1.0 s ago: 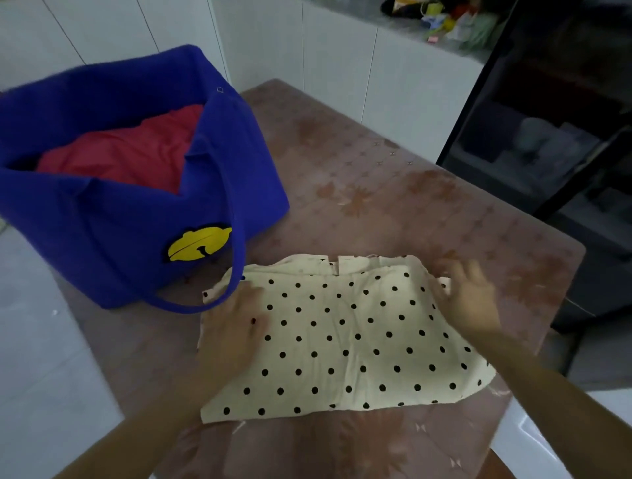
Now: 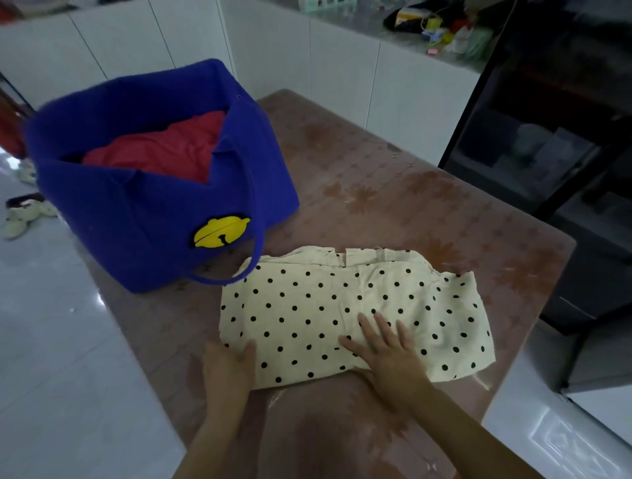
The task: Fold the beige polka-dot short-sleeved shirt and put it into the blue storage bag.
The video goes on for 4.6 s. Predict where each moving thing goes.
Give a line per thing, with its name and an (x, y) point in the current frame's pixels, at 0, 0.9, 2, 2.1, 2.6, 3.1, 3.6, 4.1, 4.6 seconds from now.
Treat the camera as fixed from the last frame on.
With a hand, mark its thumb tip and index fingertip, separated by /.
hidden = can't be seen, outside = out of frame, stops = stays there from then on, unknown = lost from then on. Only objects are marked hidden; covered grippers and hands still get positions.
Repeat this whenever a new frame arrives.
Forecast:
beige polka-dot shirt: (354, 316) (355, 400) (398, 395) (401, 392) (397, 392) (381, 414) (338, 447) (300, 270) (106, 109)
left hand: (256, 344)/(224, 340) (265, 378)/(252, 328) (345, 356)/(317, 314) (356, 365)/(326, 318) (354, 373)/(315, 332) (330, 390)/(331, 340) (299, 436)/(290, 376) (266, 231)/(288, 164) (103, 86)/(133, 54)
right hand: (356, 369)/(347, 339) (382, 385)/(373, 349) (406, 353)/(422, 341) (422, 368)/(450, 347) (424, 374)/(471, 373) (407, 391)/(420, 354) (356, 419)/(377, 384) (363, 256)/(393, 216) (150, 107)/(165, 74)

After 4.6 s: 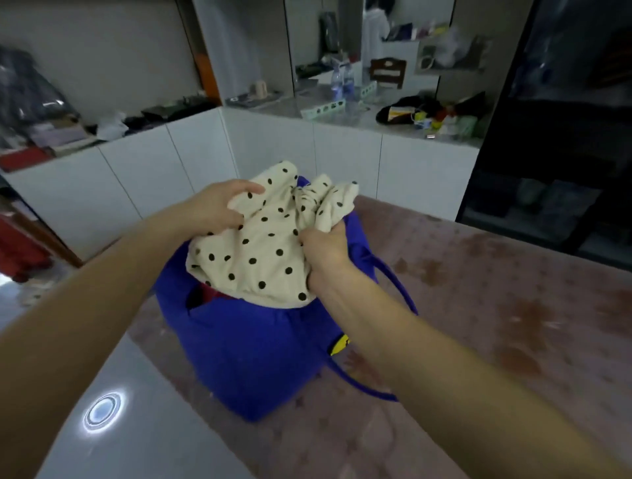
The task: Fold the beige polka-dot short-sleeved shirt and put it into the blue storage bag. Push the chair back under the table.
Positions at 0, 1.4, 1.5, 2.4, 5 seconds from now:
beige polka-dot shirt: (269, 242) (275, 273) (276, 274) (271, 259) (271, 259)
left hand: (240, 219)/(263, 188) (283, 307)/(268, 253) (284, 307)/(270, 254) outside/(545, 446) unknown
right hand: (300, 232)/(312, 203) (267, 251)/(281, 241) (269, 249)/(284, 239) outside/(602, 434) outside

